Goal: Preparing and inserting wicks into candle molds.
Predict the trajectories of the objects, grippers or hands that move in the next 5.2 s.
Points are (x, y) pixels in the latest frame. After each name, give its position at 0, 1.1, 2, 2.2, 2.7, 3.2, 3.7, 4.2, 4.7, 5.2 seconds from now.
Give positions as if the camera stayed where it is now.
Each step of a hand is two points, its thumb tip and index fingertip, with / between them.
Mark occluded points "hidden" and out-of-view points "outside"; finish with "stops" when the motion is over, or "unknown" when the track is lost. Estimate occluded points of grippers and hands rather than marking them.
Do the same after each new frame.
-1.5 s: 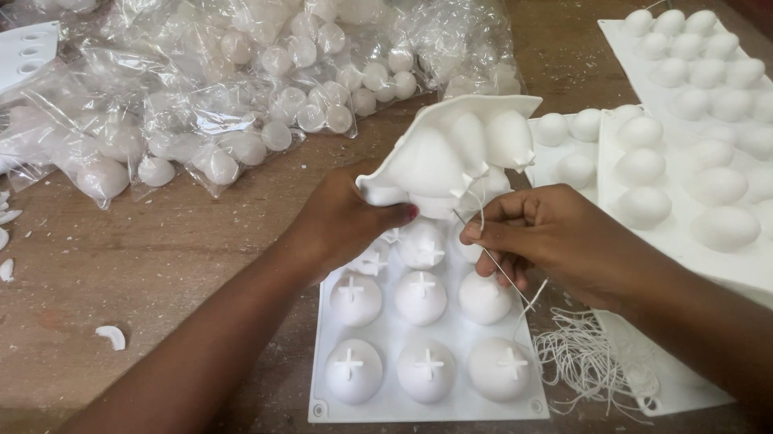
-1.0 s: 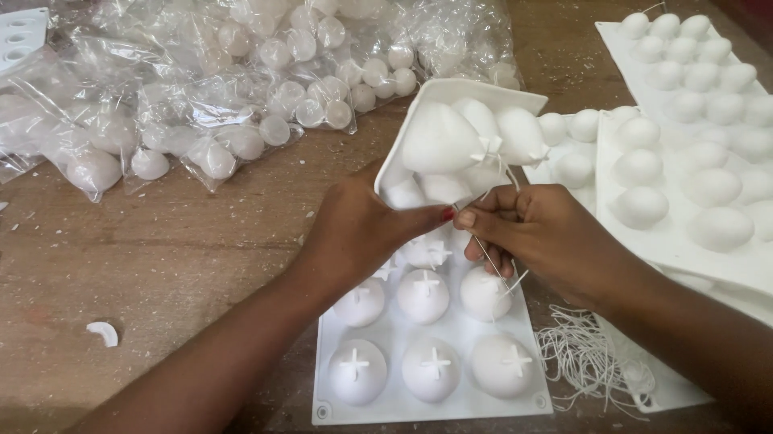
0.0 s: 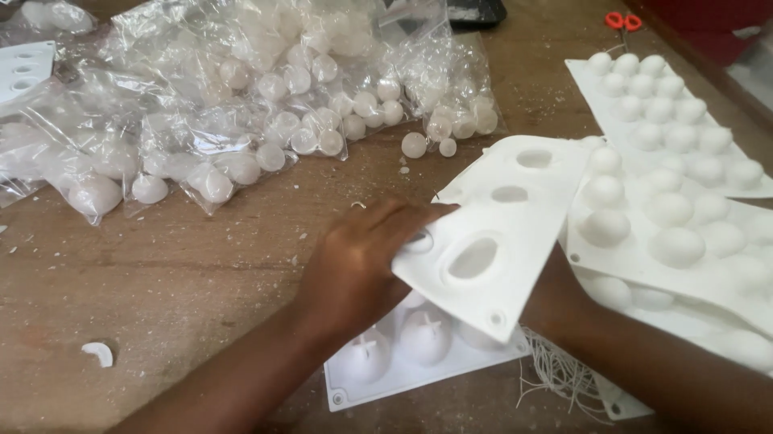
white silicone mold with cross-tipped cavities: (449, 275) (467, 266) (492, 330) (495, 328) (519, 324) (441, 236) (418, 247) (422, 267) (435, 265) (433, 274)
long metal needle: (469, 261) (447, 181) (499, 230) (505, 219) (611, 125) (682, 60) (634, 93) (580, 131) (519, 175) hidden
left hand: (443, 253)/(446, 210) (448, 259)/(448, 214) (459, 295)/(484, 278) (461, 295)/(488, 280) (464, 304)/(495, 286) (427, 227)/(414, 204) (396, 198)/(396, 183) (396, 195)/(409, 187) (360, 186)/(404, 189) (347, 193)/(394, 191)
right hand: (470, 235)/(460, 224) (503, 267)/(503, 221) (506, 252)/(497, 236) (509, 235)/(502, 228) (643, 98)/(638, 104) (747, 66)/(721, 77) (673, 146)/(636, 145) (485, 219)/(488, 194) (489, 203)/(489, 199) (468, 224)/(470, 200)

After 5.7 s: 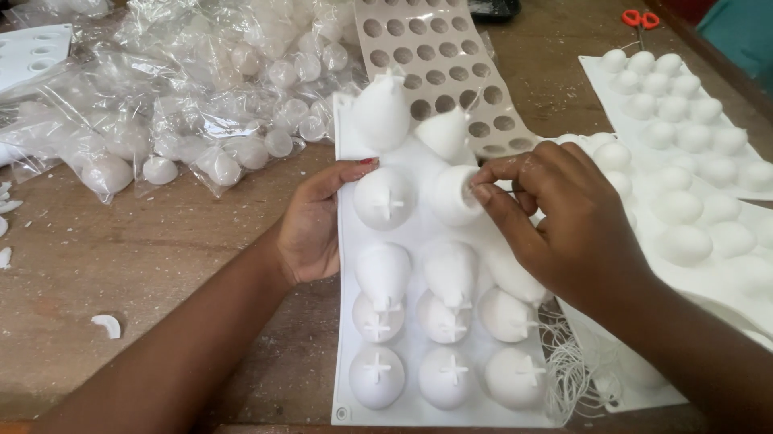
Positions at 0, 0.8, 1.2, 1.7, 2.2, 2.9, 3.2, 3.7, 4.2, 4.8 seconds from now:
white silicone mold with cross-tipped cavities: (444, 259) (418, 266) (387, 259) (396, 259) (385, 263) (370, 260) (359, 252) (368, 244) (367, 232) (389, 260)
beige silicone mold with small cavities: (437, 66) (437, 66) (437, 66) (437, 66) (437, 66) (435, 73) (444, 55) hidden hidden (458, 61)
left hand: (366, 168)/(411, 175) (350, 169)/(360, 188) (311, 164)/(314, 189) (414, 399)/(403, 318) (382, 383)/(382, 330) (448, 379)/(404, 327) (430, 371)/(385, 336) (416, 344)/(400, 329) (416, 329)/(409, 325) (447, 292)/(433, 254)
right hand: (482, 196)/(487, 189) (642, 102)/(600, 109) (568, 160)/(547, 167) (538, 180)/(540, 172) (547, 174)/(547, 170) (502, 182)/(501, 163) (560, 78)/(569, 57) unknown

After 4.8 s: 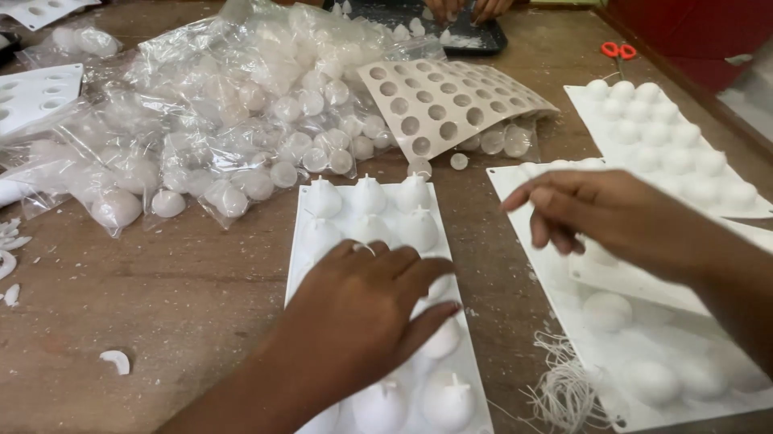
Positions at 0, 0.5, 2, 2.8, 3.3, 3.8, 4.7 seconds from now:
long metal needle: hidden (503, 289) (504, 298) (424, 199) (394, 159) (401, 158) (501, 284)
short white wick: hidden hidden (564, 331) (504, 213) (451, 172) (473, 199) (534, 272)
beige silicone mold with small cavities: (453, 99) (453, 99) (453, 99) (453, 99) (467, 100) (473, 87) (485, 137)
left hand: (461, 327)/(446, 290) (484, 294)/(486, 277) (503, 306)/(494, 290) (422, 180)/(423, 158) (387, 142)/(390, 130) (396, 144)/(397, 130) (525, 302)/(510, 278)
right hand: (538, 190)/(518, 208) (524, 305)/(503, 309) (572, 334)/(557, 320) (515, 205)/(521, 196) (460, 159)/(462, 153) (459, 119)/(460, 111) (540, 276)/(535, 271)

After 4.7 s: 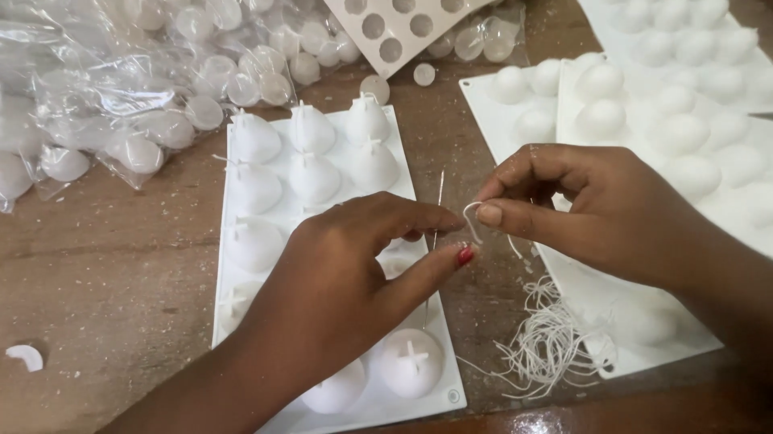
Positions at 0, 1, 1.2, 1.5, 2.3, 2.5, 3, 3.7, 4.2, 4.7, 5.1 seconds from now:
long metal needle: (435, 239) (450, 219) (459, 241) (453, 243) (453, 252) (450, 255) (457, 249) (455, 254) stops
short white wick: (489, 215) (473, 243) (474, 247) (482, 248) (502, 290) (500, 285) (529, 243) (511, 285) (527, 273) (514, 287) (520, 281)
left hand: (463, 263)/(449, 229) (454, 267)/(460, 205) (458, 268)/(458, 218) (457, 248)/(459, 222) (467, 262)/(465, 245) (469, 264)/(459, 244) (454, 269)/(451, 232) (465, 265)/(464, 240) (465, 269)/(462, 238) (471, 270)/(468, 241) (466, 264)/(458, 233)
right hand: (495, 220)/(491, 212) (490, 268)/(487, 253) (491, 270)/(488, 255) (494, 272)/(491, 259) (491, 276)/(473, 239) (498, 276)/(483, 248) (525, 245)/(524, 230) (504, 262)/(492, 243) (522, 250)/(517, 232) (506, 262)/(499, 246) (507, 253)/(498, 240)

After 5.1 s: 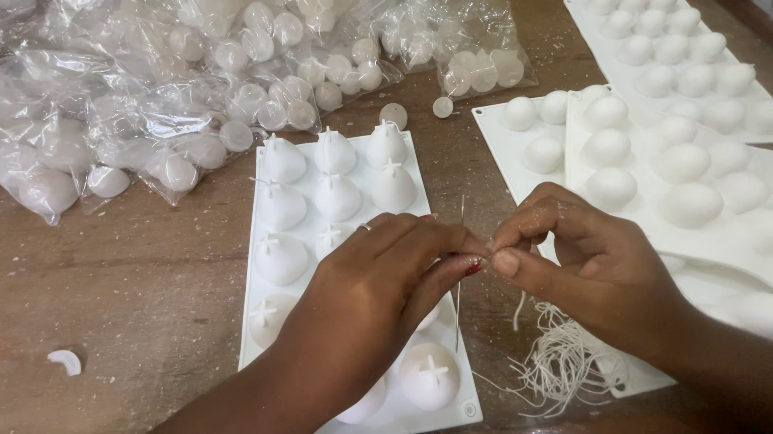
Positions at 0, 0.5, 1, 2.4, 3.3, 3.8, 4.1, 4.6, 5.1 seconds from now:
long metal needle: (460, 268) (475, 287) (478, 289) (475, 315) (433, 242) (452, 273) (447, 282) (443, 276) (456, 296)
short white wick: (522, 293) (511, 250) (500, 267) (478, 230) (467, 255) (476, 304) (483, 283) (517, 303) (500, 306)
left hand: (471, 277)/(464, 248) (474, 297)/(473, 276) (474, 305)/(476, 285) (467, 266)/(476, 266) (438, 241)/(446, 233) (469, 277)/(474, 252) (470, 273)/(473, 252) (469, 273)/(458, 254) (474, 276)/(474, 250)
right hand: (509, 267)/(500, 255) (526, 265)/(532, 249) (509, 278)/(519, 265) (520, 251)/(524, 230) (491, 318)/(491, 293) (487, 285)/(481, 220) (499, 273)/(485, 248) (506, 273)/(499, 268) (503, 277)/(491, 274)

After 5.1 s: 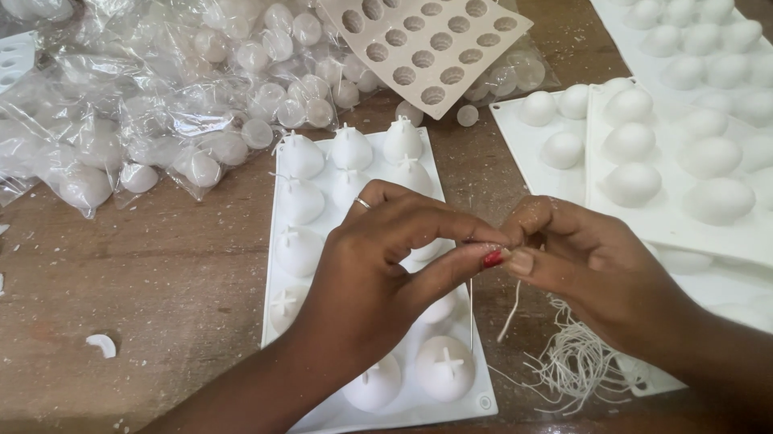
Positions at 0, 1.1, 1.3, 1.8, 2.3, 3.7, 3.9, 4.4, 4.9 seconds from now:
long metal needle: (471, 283) (474, 267) (469, 279) (466, 282) (458, 231) (494, 252) stops
short white wick: (516, 295) (505, 292) (505, 299) (510, 299) (540, 261) (527, 281) (530, 286) stops
left hand: (490, 263)/(490, 238) (484, 273)/(489, 242) (484, 266)/(485, 243) (477, 266)/(475, 239) (474, 267)/(478, 240) (477, 283)/(486, 254) stops
right hand: (520, 268)/(508, 265) (520, 257)/(499, 249) (515, 262)/(501, 259) (525, 245)/(513, 239) (545, 239)/(543, 230) (529, 253)/(537, 239) (534, 251)/(540, 239) (528, 254)/(536, 237) (530, 256)/(538, 245)

